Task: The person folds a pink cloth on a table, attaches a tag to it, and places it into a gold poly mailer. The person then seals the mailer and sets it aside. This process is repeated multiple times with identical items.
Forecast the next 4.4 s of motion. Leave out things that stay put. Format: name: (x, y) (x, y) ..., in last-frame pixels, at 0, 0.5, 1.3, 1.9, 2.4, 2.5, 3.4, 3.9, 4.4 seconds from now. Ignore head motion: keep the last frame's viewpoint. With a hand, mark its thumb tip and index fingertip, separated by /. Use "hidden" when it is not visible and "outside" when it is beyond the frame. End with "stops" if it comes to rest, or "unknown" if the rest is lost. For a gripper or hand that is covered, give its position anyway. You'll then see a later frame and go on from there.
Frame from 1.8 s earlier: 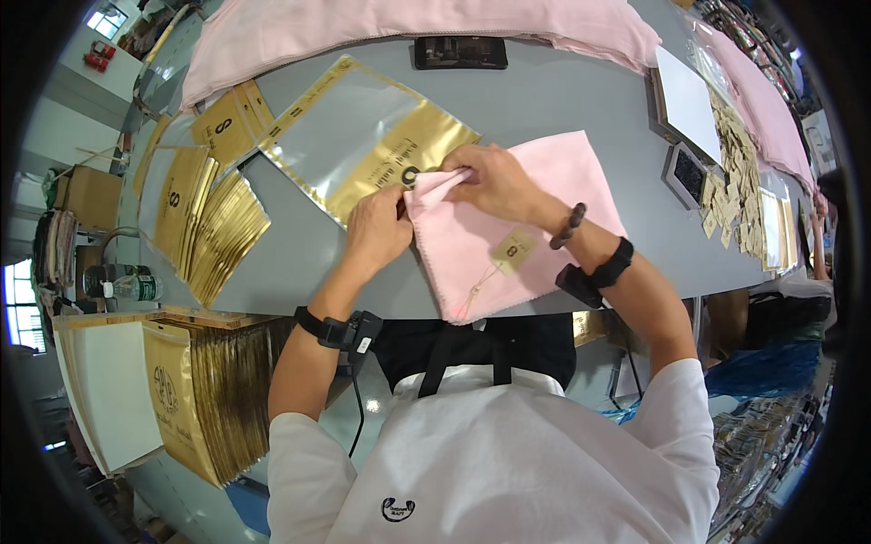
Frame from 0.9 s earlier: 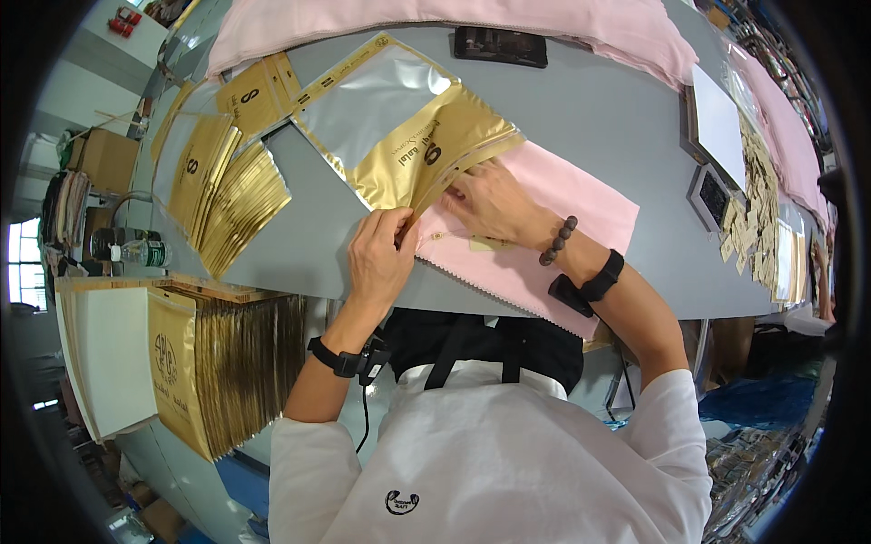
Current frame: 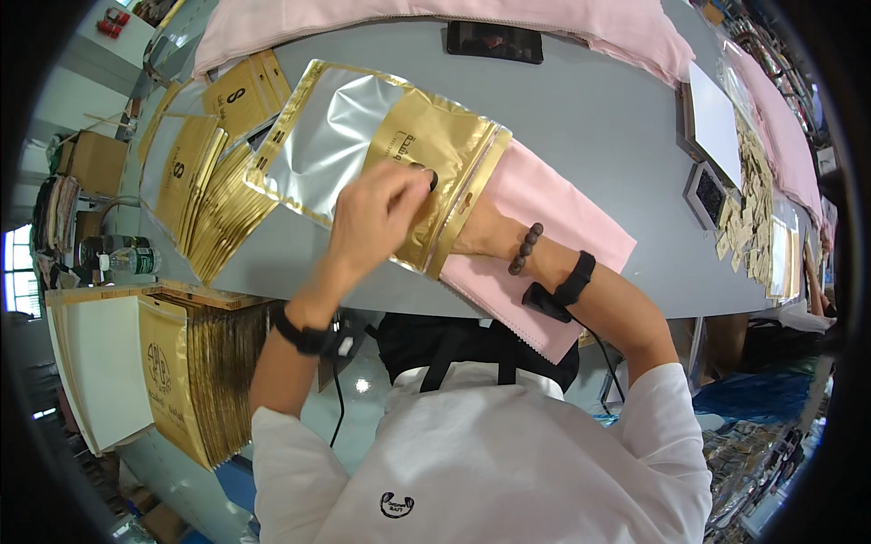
folded pink cloth with tag: (524, 248) (519, 280) (491, 275) (490, 253) (491, 253) (495, 261) (494, 251) (471, 242) (436, 183)
gold poly mailer with clear window: (378, 160) (392, 165) (397, 142) (376, 155) (382, 153) (392, 152) (419, 156) (410, 142) (424, 162)
left hand: (424, 189)/(425, 175) (505, 197)/(508, 173) (427, 253)/(422, 248) (427, 254)/(421, 250) (428, 257)/(422, 254) (436, 260)/(430, 258) (426, 277)/(423, 274) (451, 296)/(443, 274) (479, 287)/(470, 268)
right hand: (409, 230)/(406, 198) (433, 272)/(422, 255) (422, 227)/(412, 205) (409, 183)/(401, 156) (430, 188)/(420, 160) (439, 187)/(430, 159) (543, 310)/(505, 291) (527, 293)/(491, 270) (506, 265)/(470, 237)

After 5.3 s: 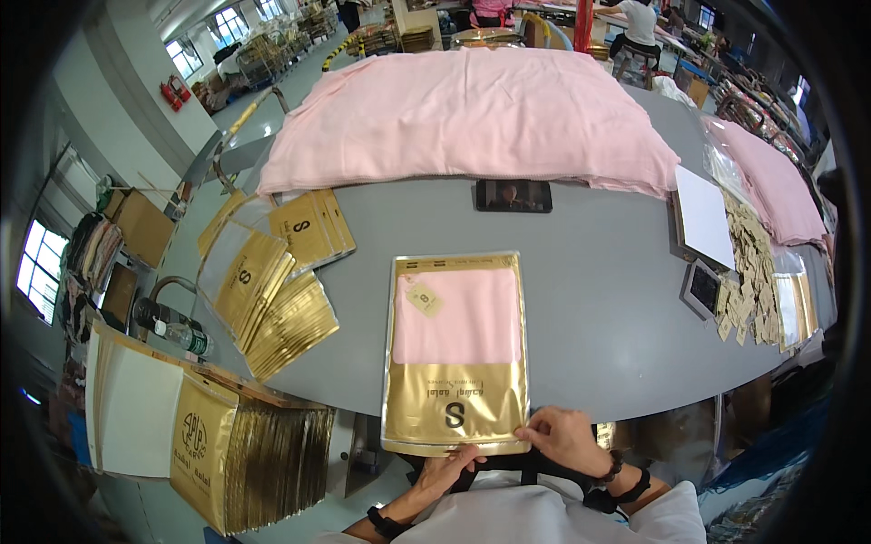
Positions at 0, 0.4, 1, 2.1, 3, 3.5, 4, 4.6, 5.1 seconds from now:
gold poly mailer with clear window: (456, 354) (450, 352) (444, 346) (450, 375) (196, 448) (208, 414) stops
pink cloth: (465, 116) (465, 116) (465, 116) (465, 116) (465, 116) (465, 116) (465, 116) (489, 129) (492, 123)
left hand: (474, 446)/(478, 449) (463, 430)/(462, 433) (470, 441)/(473, 441) (395, 437)/(441, 397) (198, 464)/(218, 459) (265, 405)/(287, 410) (379, 285)/(392, 298) (523, 208)/(523, 210) (511, 166)/(497, 157)
right hand: (519, 431)/(534, 426) (493, 446)/(500, 465) (480, 442)/(484, 458) (553, 453)/(528, 447) (547, 404)/(547, 401) (564, 275)/(566, 277) (584, 173)/(585, 166) (596, 152)/(594, 154) (594, 149)/(592, 151)

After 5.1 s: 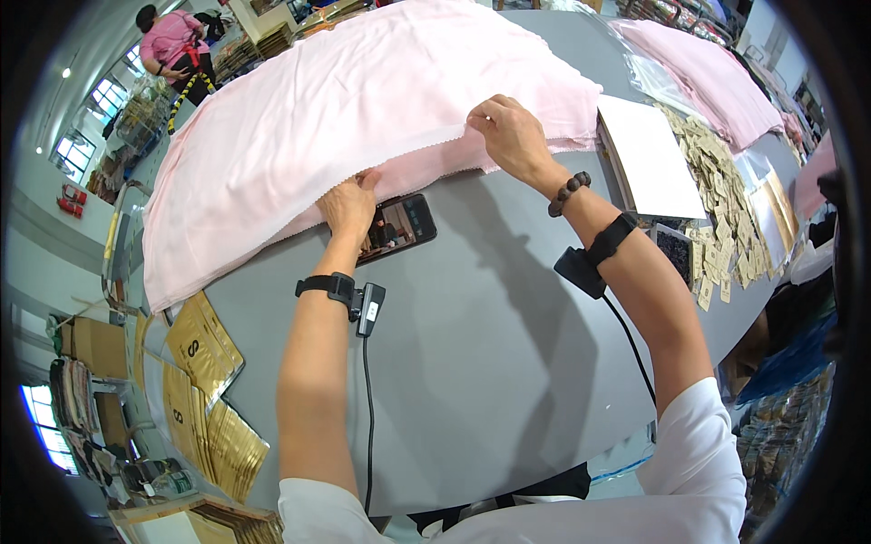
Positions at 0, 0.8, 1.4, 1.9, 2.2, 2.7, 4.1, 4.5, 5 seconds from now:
pink cloth: (361, 109) (370, 96) (367, 101) (344, 127) (345, 123) (361, 129) (373, 114) (338, 119) (358, 181)
left hand: (376, 175)/(358, 169) (322, 155)/(322, 165) (295, 164)/(313, 160) (234, 225)/(247, 227) (257, 201)/(269, 198) (191, 223)/(205, 223) (195, 226)/(204, 230) (182, 226)/(188, 226) (157, 327)/(159, 323)
right hand: (475, 119)/(473, 122) (571, 92)/(561, 75) (703, 79)/(708, 62) (742, 162)/(741, 137) (738, 151)/(737, 127) (697, 195)/(687, 177) (706, 182)/(706, 167) (782, 188)/(780, 175) (772, 173)/(765, 161)

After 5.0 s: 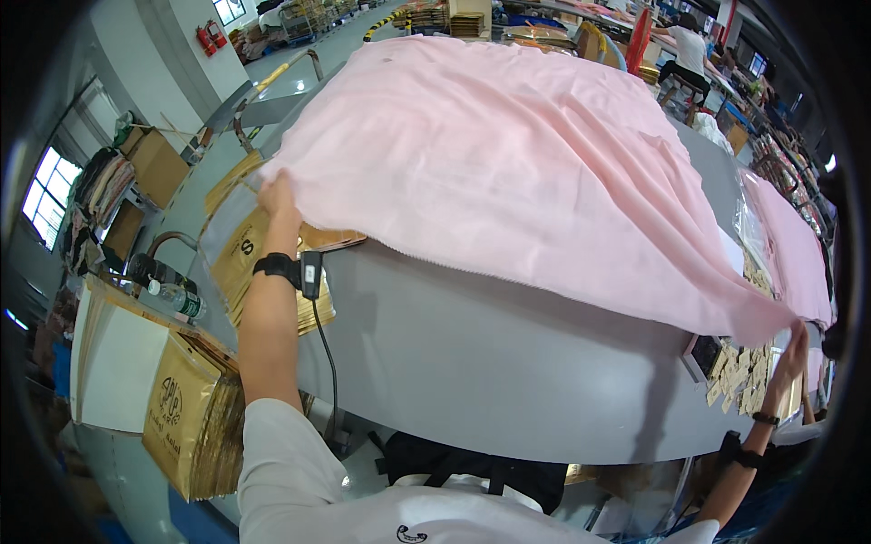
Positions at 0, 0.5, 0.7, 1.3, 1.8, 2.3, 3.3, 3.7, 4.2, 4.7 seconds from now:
pink cloth: (504, 177) (538, 193) (539, 192) (594, 274) (555, 177) (510, 345) (506, 328) (489, 370) (510, 333) (497, 365)
left hand: (287, 166)/(287, 166) (507, 246)/(524, 229) (509, 251)/(520, 233) (154, 132)/(176, 109) (122, 48)/(150, 14) (267, 379)/(278, 377) (343, 239)/(344, 235) (345, 274)/(346, 259) (380, 203)/(373, 201) (336, 357)/(328, 329)
right hand: (797, 327)/(796, 318) (554, 257)/(545, 233) (587, 239)/(585, 230) unknown

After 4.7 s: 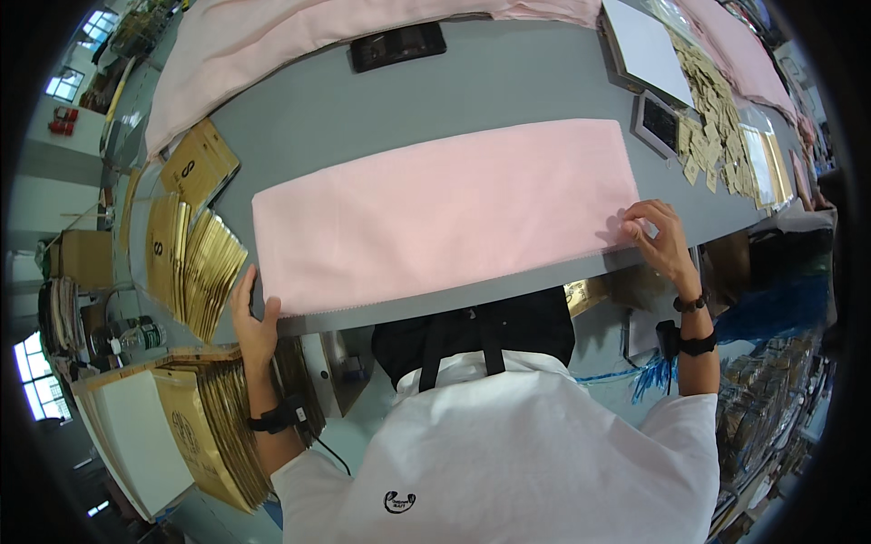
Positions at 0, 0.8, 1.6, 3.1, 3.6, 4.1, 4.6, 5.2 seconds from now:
pink cloth: (442, 218) (440, 221) (450, 217) (479, 209) (394, 211) (375, 233) (387, 225) (410, 213)
white cardboard insert sheet: (648, 52) (648, 52) (648, 47) (364, 240) (285, 224) hidden hidden hidden
left hand: (272, 291)/(253, 270) (270, 288)/(251, 274) (251, 292)/(253, 286) (294, 284)/(293, 282) (268, 255)/(296, 252) (284, 268)/(271, 250) (297, 266)/(284, 246) (316, 259)/(307, 239)
right hand: (624, 224)/(630, 217) (591, 170)/(590, 148) (623, 69)/(637, 66) (628, 201)/(644, 201) (349, 284)/(341, 253) (470, 218)/(462, 212) (475, 216)/(475, 215) (524, 255)/(520, 233)

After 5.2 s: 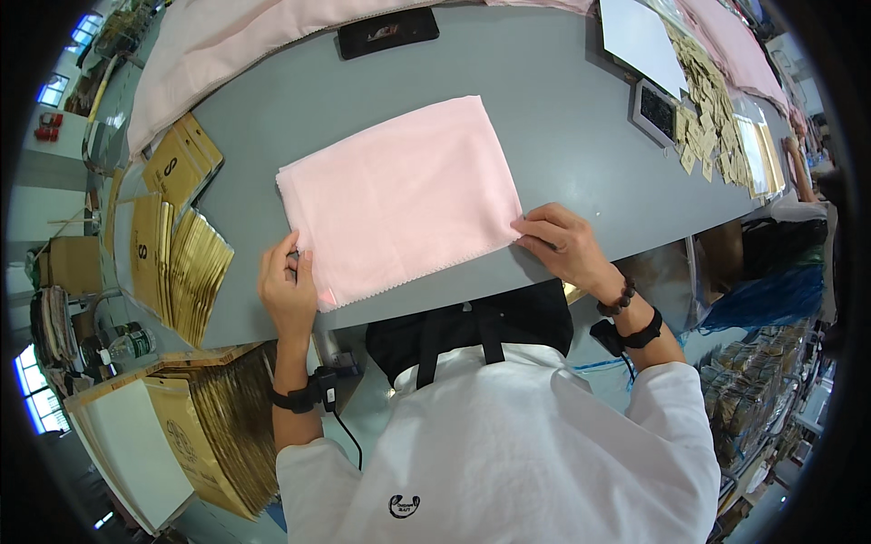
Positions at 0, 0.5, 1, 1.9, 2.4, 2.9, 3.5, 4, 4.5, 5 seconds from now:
pink cloth: (401, 204) (440, 184) stops
gold hang tag with string: hidden hidden hidden (610, 88) (436, 144) stops
gold hang tag with string: hidden hidden hidden (622, 86) (471, 158) (546, 86) hidden hidden hidden hidden
small safety pin: hidden hidden hidden hidden hidden hidden hidden hidden (481, 202) (429, 227)
left hand: (306, 256)/(295, 235) (318, 258)/(305, 223) (354, 238)/(336, 199) (356, 239)/(342, 204) (359, 238)/(344, 203) (360, 238)/(345, 203) (358, 238)/(344, 203) (350, 237)/(337, 209) (432, 239)/(428, 224) (424, 235)/(422, 231)
right hand: (522, 246)/(518, 224) (574, 196)/(581, 190) (682, 159)/(690, 158) (639, 101)/(632, 85) (514, 170)/(511, 155) (535, 113)/(527, 113) (658, 117)/(662, 111) (649, 108)/(652, 109) (498, 203)/(493, 202) (443, 233)/(444, 225)

